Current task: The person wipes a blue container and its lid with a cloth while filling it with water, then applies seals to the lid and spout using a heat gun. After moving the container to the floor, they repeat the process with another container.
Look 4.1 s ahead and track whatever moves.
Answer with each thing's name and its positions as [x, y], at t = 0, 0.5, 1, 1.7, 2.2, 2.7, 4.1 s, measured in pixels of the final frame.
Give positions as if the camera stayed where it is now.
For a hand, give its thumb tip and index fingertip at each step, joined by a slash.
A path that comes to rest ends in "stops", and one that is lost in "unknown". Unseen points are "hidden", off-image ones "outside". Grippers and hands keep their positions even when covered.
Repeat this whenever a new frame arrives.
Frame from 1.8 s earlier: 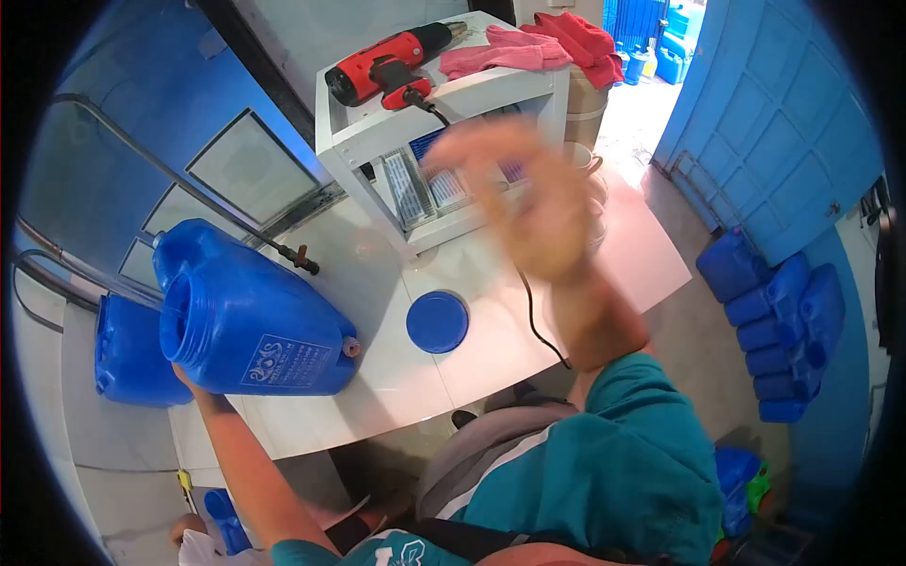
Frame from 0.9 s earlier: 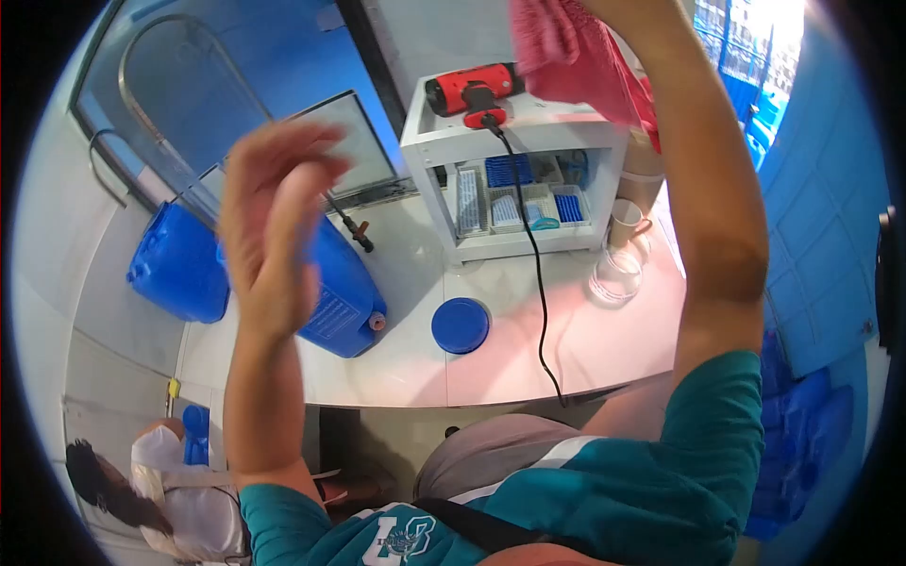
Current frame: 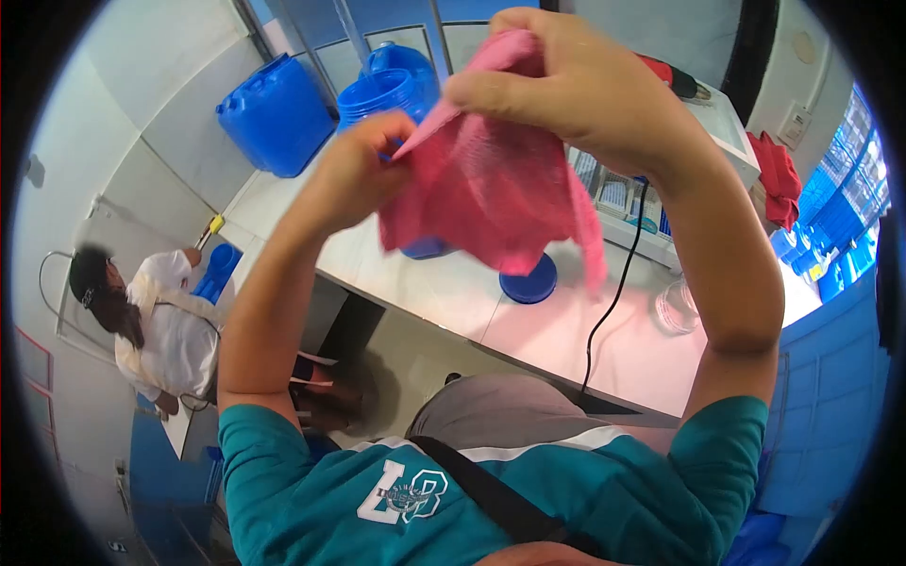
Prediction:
pink cloth: [488, 177] [457, 289] [400, 160] [426, 157] [377, 166] [355, 168] [351, 162]
left hand: [410, 173]/[428, 143] [403, 182]/[414, 179] [322, 84]/[350, 82] [310, 87]/[351, 82] [291, 82]/[346, 84] [295, 76]/[352, 83] [356, 130]/[350, 109]
right hand: [486, 55]/[492, 84] [544, 215]/[508, 208] [374, 173]/[387, 125] [398, 145]/[414, 117] [361, 166]/[347, 140] [316, 172]/[312, 157] [442, 128]/[445, 114]

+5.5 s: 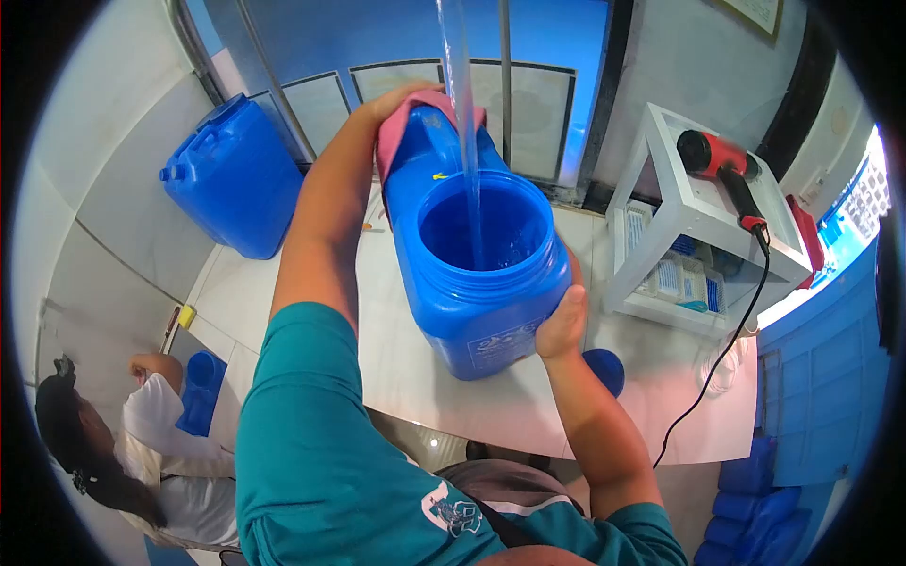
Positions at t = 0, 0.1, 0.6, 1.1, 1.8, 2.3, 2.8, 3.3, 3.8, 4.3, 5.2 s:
pink cloth: [403, 120] [422, 90] [429, 368] [403, 315] [418, 321] [380, 251] [381, 195] [424, 366] [626, 391] [525, 329] [540, 266]
left hand: [452, 109]/[468, 105] [441, 134]/[456, 127] [446, 319]/[442, 299] [435, 234]/[414, 205] [443, 282]/[411, 234] [416, 208]/[403, 196] [420, 140]/[429, 140] [433, 308]/[437, 292] [618, 408]/[635, 369] [403, 205]/[409, 170] [397, 212]/[402, 170]
right hand: [583, 287]/[555, 232] [582, 287]/[553, 233] [581, 286]/[551, 234] [581, 289]/[550, 235] [580, 288]/[552, 235] [598, 278]/[557, 236] [586, 293]/[557, 246] [583, 290]/[551, 236] [564, 398]/[539, 382] [490, 314]/[503, 265] [525, 239]/[515, 205]

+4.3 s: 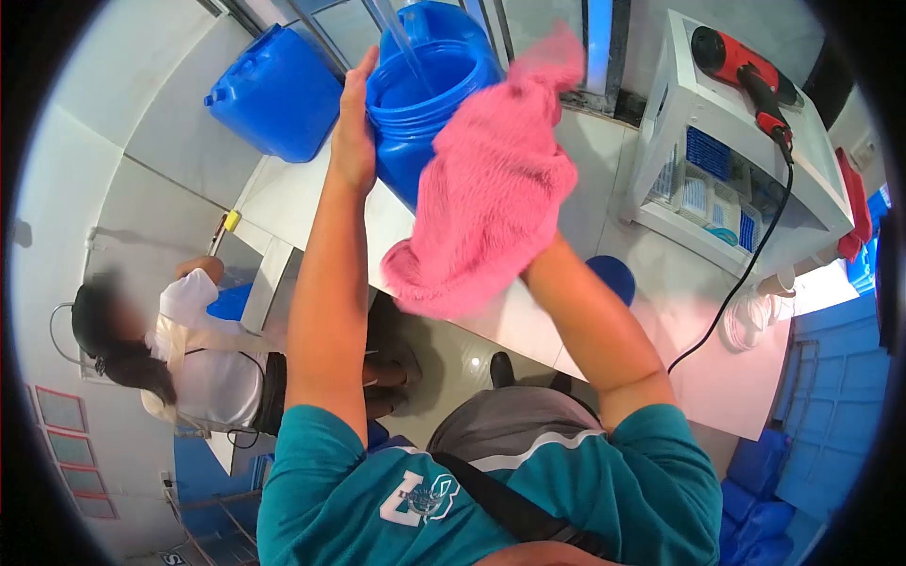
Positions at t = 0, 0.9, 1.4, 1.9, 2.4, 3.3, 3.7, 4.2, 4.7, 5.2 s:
pink cloth: [488, 191] [520, 139] [559, 182] [521, 48] [535, 226] [556, 191] [537, 56] [556, 163] [477, 260] [397, 193]
left hand: [351, 71]/[380, 53] [342, 74]/[374, 53] [340, 73]/[375, 54] [345, 73]/[374, 54] [351, 68]/[393, 56] [356, 82]/[403, 72] [352, 96]/[392, 75] [356, 98]/[393, 80] [335, 154]/[324, 128] [417, 234]/[384, 182]
right hand: [452, 172]/[464, 126] [499, 109]/[498, 84] [513, 132]/[509, 121] [462, 56]/[460, 50] [517, 165]/[512, 150] [500, 183]/[489, 171] [500, 39]/[492, 37] [483, 101]/[476, 109] [427, 253]/[434, 259] [356, 232]/[340, 198]

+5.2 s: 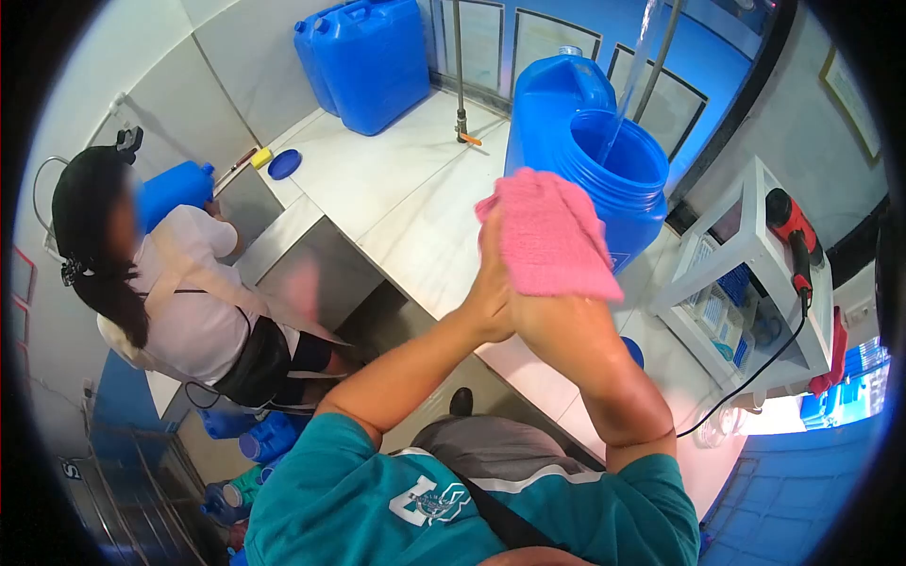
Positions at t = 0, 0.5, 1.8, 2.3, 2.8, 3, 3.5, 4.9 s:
pink cloth: [552, 233] [515, 154] [504, 134] [487, 262] [431, 301] [443, 348] [517, 366] [602, 399]
left hand: [538, 274]/[521, 210] [555, 138]/[559, 118] [528, 103]/[547, 125] [514, 267]/[520, 258] [433, 285]/[456, 261] [420, 305]/[443, 286] [401, 327]/[427, 325] [560, 364]/[536, 359]
right hand: [519, 256]/[512, 214] [675, 320]/[676, 287] [635, 271]/[649, 241] [628, 263]/[649, 232] [534, 318]/[523, 265] [524, 317]/[497, 294] [641, 337]/[624, 310] [706, 378]/[707, 386]

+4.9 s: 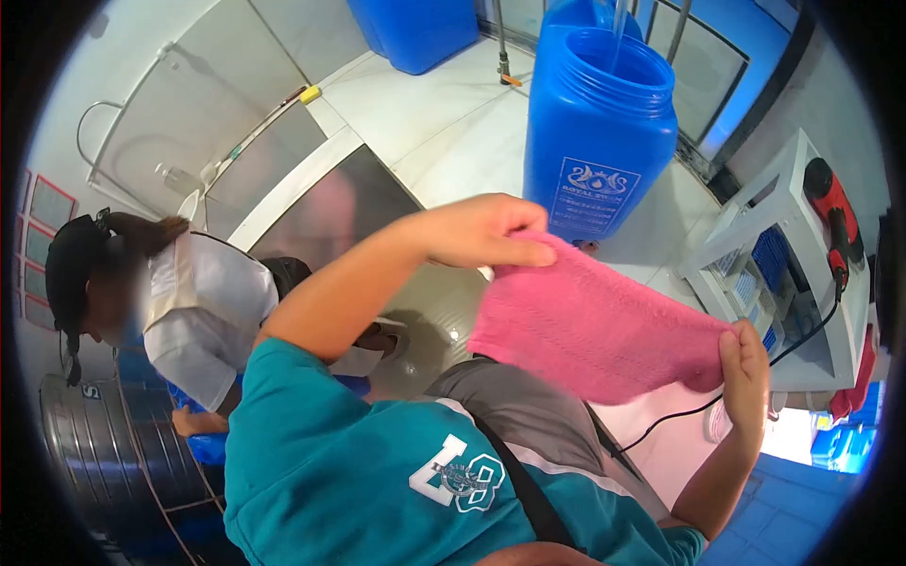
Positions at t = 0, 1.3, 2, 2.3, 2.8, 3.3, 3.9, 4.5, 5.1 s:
pink cloth: [595, 328] [686, 446] [711, 543] outside [704, 526] [679, 442] [688, 448] [633, 439] [632, 348]
left hand: [546, 271]/[522, 264] [681, 433]/[676, 471] [692, 558]/[697, 545] outside/[722, 558] [693, 531]/[709, 513] [666, 465]/[672, 437] [666, 445]/[708, 431] [648, 399]/[679, 281] [691, 249]/[675, 229]
right hand: [719, 339]/[721, 353] [658, 467]/[689, 488] [713, 556]/[716, 557] outside [686, 530]/[708, 525] [723, 440]/[749, 422] [698, 470]/[714, 441] [693, 364]/[691, 349] [724, 334]/[679, 313]

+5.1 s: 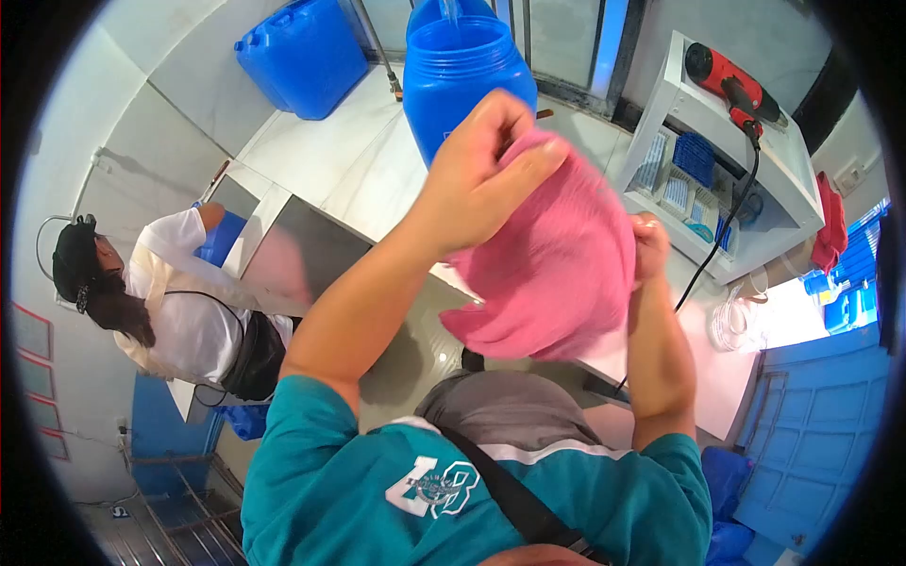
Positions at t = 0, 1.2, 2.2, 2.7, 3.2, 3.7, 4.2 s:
pink cloth: [549, 262] [560, 222] [540, 154] [443, 111] [402, 96] [421, 32] [402, 69]
left hand: [555, 154]/[535, 145] [403, 49]/[430, 37] [400, 52]/[431, 42] [274, 94]/[281, 60] [419, 64]/[418, 45] [443, 27]/[447, 10] [420, 24]/[448, 26]
right hand: [638, 219]/[586, 219] [551, 129]/[543, 138] [517, 64]/[512, 59] [369, 118]/[367, 88] [429, 253]/[403, 215] [609, 279]/[605, 275] [597, 320]/[591, 314]

